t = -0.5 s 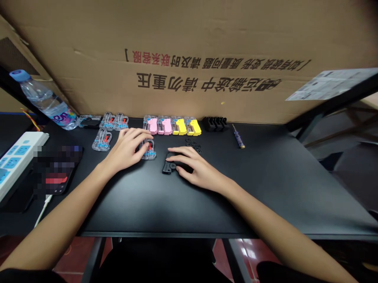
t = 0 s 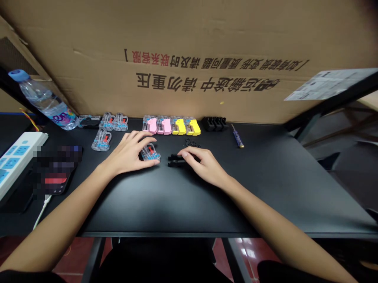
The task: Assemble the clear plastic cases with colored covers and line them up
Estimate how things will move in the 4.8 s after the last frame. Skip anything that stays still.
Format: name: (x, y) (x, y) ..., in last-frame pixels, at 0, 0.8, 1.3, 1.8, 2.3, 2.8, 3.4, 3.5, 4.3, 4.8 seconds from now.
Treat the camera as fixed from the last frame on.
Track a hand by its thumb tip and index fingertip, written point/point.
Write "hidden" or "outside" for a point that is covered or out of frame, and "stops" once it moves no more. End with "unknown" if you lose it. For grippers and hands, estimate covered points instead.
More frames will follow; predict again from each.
black plastic cover: (177, 160) (172, 163) (174, 163) (173, 164) (172, 164) (172, 164) (174, 153) (174, 154) (177, 152) (176, 147)
clear plastic case with red and blue parts: (150, 153) (151, 156) (157, 159) (157, 158) (159, 159) (160, 159) (164, 155) (165, 157) (165, 153) (168, 142)
small black ring: (171, 163) (169, 159) (171, 159) (170, 161) (169, 161) (168, 160) (168, 153) (169, 155) hidden hidden
left hand: (158, 163)/(157, 143) (157, 168)/(158, 141) (157, 172)/(165, 144) (161, 173)/(164, 143) (164, 177)/(167, 143) (165, 176)/(168, 144) (166, 172)/(166, 140) (167, 174)/(168, 141) (163, 148)/(158, 137) (164, 158)/(172, 154)
right hand: (182, 153)/(178, 158) (175, 168)/(171, 159) (175, 169)/(169, 158) (175, 169)/(167, 159) (172, 170)/(169, 160) (171, 169)/(170, 160) (179, 154)/(178, 145) (179, 153)/(178, 146) (180, 150)/(181, 141) (179, 151)/(175, 142)

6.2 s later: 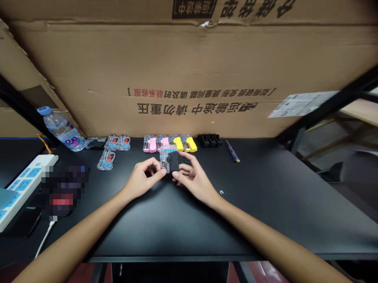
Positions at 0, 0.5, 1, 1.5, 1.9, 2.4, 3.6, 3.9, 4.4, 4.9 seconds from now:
black plastic cover: (174, 161) (173, 151) (190, 139) (187, 141) stops
clear plastic case with red and blue parts: (167, 156) (167, 154) (185, 138) (183, 140) stops
clear plastic case with red and blue parts: (106, 160) (106, 160) (113, 160) (118, 160) (123, 160) (131, 166) (151, 171) stops
left hand: (166, 169)/(159, 174) (162, 168)/(163, 164) (118, 153)/(113, 155) (130, 153)/(127, 148) (124, 156)/(117, 162) (134, 158)/(128, 165) (148, 161)/(152, 152) (152, 171)/(154, 171) (156, 178)/(153, 173) (156, 177)/(153, 174)
right hand: (175, 174)/(178, 155) (182, 164)/(177, 153) (193, 149)/(188, 142) (194, 153)/(188, 142) (195, 153)/(192, 144) (188, 155)/(184, 142) (205, 149)/(202, 145) (203, 149)/(202, 145) (202, 149)/(205, 151) (205, 150)/(208, 151)

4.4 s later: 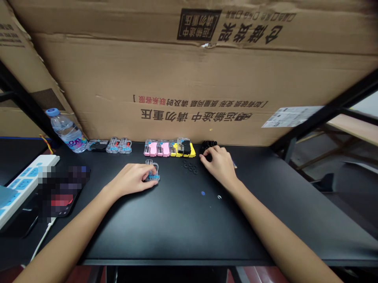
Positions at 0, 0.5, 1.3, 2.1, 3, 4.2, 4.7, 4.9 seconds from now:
clear plastic case with red and blue parts: (152, 171) (152, 171) hidden (148, 163) stops
small black ring: hidden hidden hidden hidden (194, 172) (171, 182) stops
left hand: (156, 180)/(153, 176) (157, 180)/(153, 177) (163, 189)/(166, 170) (166, 187)/(167, 174) (171, 190)/(171, 180) (171, 193)/(168, 184) stops
right hand: (201, 154)/(204, 157) (204, 155)/(207, 156) (172, 178)/(173, 179) (174, 176)/(170, 173) (194, 173)/(198, 172) (172, 181)/(171, 183) (170, 182)/(172, 180) (170, 182)/(168, 180)

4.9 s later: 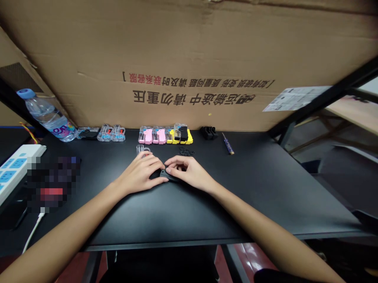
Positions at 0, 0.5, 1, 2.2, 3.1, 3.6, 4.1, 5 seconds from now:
clear plastic case with red and blue parts: (144, 151) (144, 151) (144, 151) (144, 151) (144, 151) (144, 151) (144, 157) (151, 165)
black plastic cover: (169, 175) (166, 170) (162, 163) (163, 167) (162, 168) (164, 168) (166, 169) (170, 171)
small black ring: hidden hidden hidden (185, 157) (167, 168) stops
left hand: (168, 180)/(164, 171) (164, 170)/(163, 165) (158, 161)/(159, 154) (166, 177)/(167, 157) (166, 177)/(166, 157) (167, 179)/(169, 155) (145, 154)/(145, 152) (155, 177)/(155, 161)
right hand: (166, 169)/(164, 167) (166, 167)/(165, 163) (183, 151)/(181, 150) (189, 159)/(182, 157) (164, 170)/(166, 164) (175, 162)/(167, 163) (172, 171)/(167, 166) (173, 162)/(172, 160)

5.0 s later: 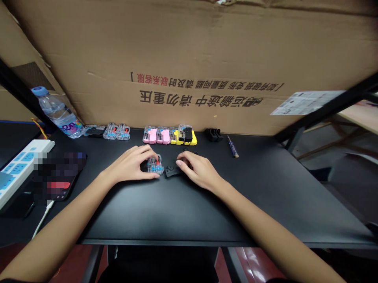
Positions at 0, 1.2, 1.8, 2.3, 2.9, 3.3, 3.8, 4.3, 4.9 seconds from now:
clear plastic case with red and blue parts: (155, 164) (158, 169) (158, 170) (159, 170) (161, 166) (162, 165) (162, 165) (166, 165) (167, 153)
black plastic cover: (174, 171) (171, 174) (171, 173) (171, 173) (173, 169) (174, 167) (173, 163) (172, 162) (172, 160)
left hand: (159, 176)/(158, 160) (163, 184)/(167, 154) (163, 186)/(167, 157) (164, 187)/(168, 156) (161, 182)/(165, 150) (159, 180)/(163, 150) (160, 183)/(165, 153) (165, 168)/(164, 158) (166, 164)/(162, 166)
right hand: (176, 162)/(176, 160) (169, 180)/(166, 169) (168, 180)/(167, 169) (168, 180)/(167, 168) (172, 175)/(169, 163) (174, 173)/(171, 162) (176, 165)/(170, 153) (176, 166)/(169, 158) (172, 165)/(174, 166)

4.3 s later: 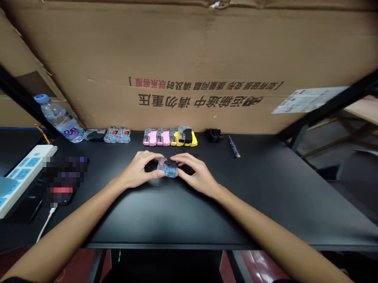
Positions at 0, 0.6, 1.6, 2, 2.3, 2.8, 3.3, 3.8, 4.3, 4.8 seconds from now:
clear plastic case with red and blue parts: (167, 167) (167, 155) (172, 149) (164, 142) (163, 143) (169, 137) (170, 133) stops
black plastic cover: (172, 164) (172, 162) (178, 156) (170, 147) (169, 148) (173, 140) (172, 137) stops
clear plastic case with red and blue parts: (123, 135) (123, 135) (123, 135) (123, 135) (123, 135) (123, 135) (123, 135) (123, 135) (123, 134) (128, 144)
left hand: (165, 170)/(164, 160) (166, 167)/(162, 168) (165, 164)/(165, 158) (162, 154)/(161, 164) (163, 154)/(162, 165) (163, 162)/(166, 160) (164, 163)/(167, 162) (163, 162)/(166, 164) (133, 147)/(134, 137) (136, 142)/(124, 113)
right hand: (176, 168)/(169, 160) (172, 167)/(175, 168) (177, 158)/(177, 156) (175, 164)/(170, 155) (175, 162)/(166, 155) (178, 149)/(173, 140) (178, 149)/(173, 143) (179, 150)/(176, 143) (192, 145)/(195, 133) (195, 144)/(198, 130)

